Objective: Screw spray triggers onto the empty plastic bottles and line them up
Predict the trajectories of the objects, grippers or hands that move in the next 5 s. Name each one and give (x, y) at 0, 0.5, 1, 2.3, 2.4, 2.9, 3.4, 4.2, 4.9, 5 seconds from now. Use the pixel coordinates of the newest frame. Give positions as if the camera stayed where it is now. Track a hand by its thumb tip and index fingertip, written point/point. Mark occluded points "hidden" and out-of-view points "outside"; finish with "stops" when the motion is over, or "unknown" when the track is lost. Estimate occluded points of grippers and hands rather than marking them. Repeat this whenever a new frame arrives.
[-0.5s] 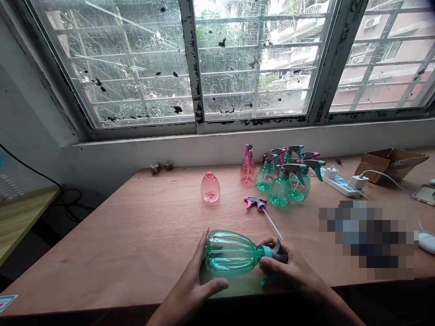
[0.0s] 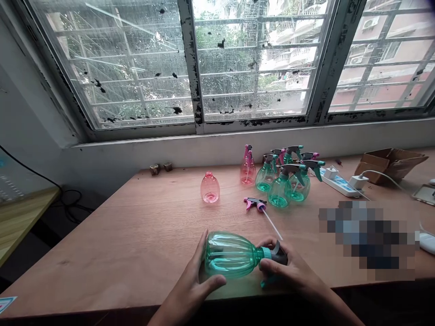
left hand: (223, 273)/(208, 229) (223, 278)/(209, 232) (220, 273)/(209, 231) (225, 280)/(207, 229) (226, 281)/(209, 229) (226, 283)/(207, 229) (226, 281)/(209, 230) (224, 279)/(210, 231) (225, 282)/(208, 229) (222, 278)/(209, 232)

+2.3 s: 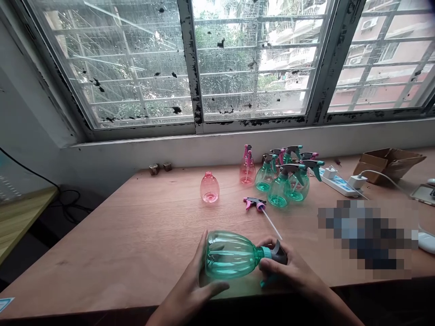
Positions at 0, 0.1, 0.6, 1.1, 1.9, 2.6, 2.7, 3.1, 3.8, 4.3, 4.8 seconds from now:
left hand: (225, 280)/(207, 229) (226, 281)/(209, 229) (226, 282)/(207, 228) (226, 281)/(209, 229) (224, 279)/(210, 231) (225, 282)/(208, 229) (222, 277)/(209, 232) (223, 277)/(210, 230) (219, 268)/(214, 232) (220, 264)/(217, 233) (221, 276)/(213, 235)
right hand: (260, 260)/(259, 252) (261, 260)/(259, 252) (261, 261)/(259, 253) (261, 258)/(259, 250) (262, 257)/(260, 252) (263, 255)/(262, 251) (264, 254)/(262, 251) (263, 256)/(261, 251) (262, 256)/(262, 256) (261, 258)/(265, 259) (262, 255)/(266, 258)

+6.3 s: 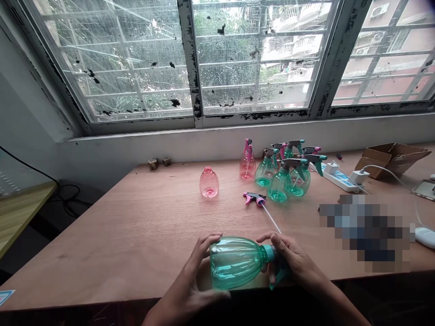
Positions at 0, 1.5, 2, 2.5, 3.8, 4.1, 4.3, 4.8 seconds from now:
green spray bottle with grey trigger: (241, 262) hidden (318, 198) (312, 199) stops
clear pink plastic bottle: (209, 183) (209, 183) (209, 183) (209, 183) (233, 244) (232, 249) (234, 246) (237, 251)
pink and grey spray trigger: (256, 197) (256, 197) (256, 197) (256, 197) (307, 171) (335, 185) (307, 225) (342, 241)
left hand: (229, 298)/(221, 240) (228, 283)/(223, 236) (230, 284)/(232, 242) (226, 258)/(234, 226) (232, 273)/(226, 225) (226, 277)/(227, 226) (224, 275)/(221, 224) (227, 278)/(226, 227)

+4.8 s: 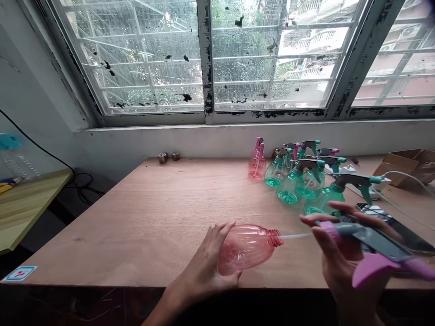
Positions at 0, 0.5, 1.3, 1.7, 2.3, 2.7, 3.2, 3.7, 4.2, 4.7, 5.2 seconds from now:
clear pink plastic bottle: (247, 247) (236, 240) (241, 244) (246, 244) (245, 241) (245, 237) (246, 240) (243, 243) (245, 239) stops
pink and grey spray trigger: (374, 246) (288, 254) (292, 252) (299, 246) stops
left hand: (235, 274)/(237, 223) (218, 235)/(218, 219) (229, 250)/(222, 217) (235, 258)/(223, 219) (236, 262)/(221, 215) (238, 262)/(220, 216) (239, 263)/(218, 216) (242, 267)/(218, 216) (238, 259)/(224, 218) (237, 257)/(224, 218) (236, 255)/(222, 217)
right hand: (305, 228)/(339, 216) (267, 256)/(268, 240) (269, 251)/(263, 243) (272, 247)/(269, 244) (273, 247)/(270, 243) (274, 244)/(271, 245) (275, 245)/(270, 243) (273, 245)/(271, 244) stops

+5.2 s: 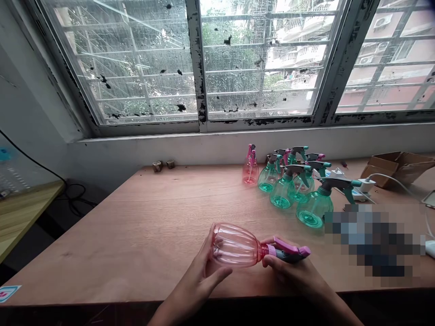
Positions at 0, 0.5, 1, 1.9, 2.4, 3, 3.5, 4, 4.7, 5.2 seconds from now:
pink and grey spray trigger: (287, 252) (288, 249) (292, 247) stops
left hand: (228, 264)/(215, 226) (229, 264)/(219, 227) (222, 254)/(220, 229) (221, 257)/(214, 226) (217, 254)/(217, 230) (223, 258)/(217, 229) (224, 266)/(219, 231) (228, 266)/(220, 229) (225, 266)/(217, 226) (223, 262)/(217, 228)
right hand: (263, 255)/(261, 251) (264, 250)/(261, 247) (271, 246)/(264, 242) (271, 246)/(265, 241) (270, 247)/(263, 242) (271, 247)/(265, 241) (271, 246)/(266, 244) (271, 244)/(265, 240) (270, 249)/(266, 249) (272, 247)/(267, 245)

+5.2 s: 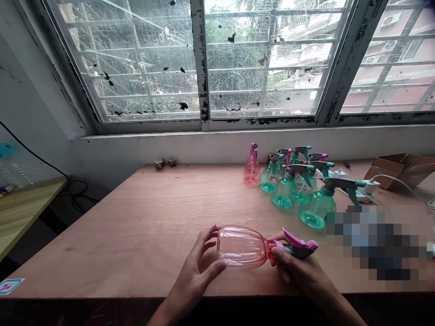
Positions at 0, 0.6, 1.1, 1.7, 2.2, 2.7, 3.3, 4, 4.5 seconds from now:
left hand: (224, 261)/(219, 226) (223, 262)/(216, 226) (226, 258)/(221, 230) (224, 257)/(219, 226) (224, 264)/(214, 225) (227, 259)/(223, 227) (231, 268)/(218, 223) (228, 262)/(220, 224) (228, 257)/(219, 223)

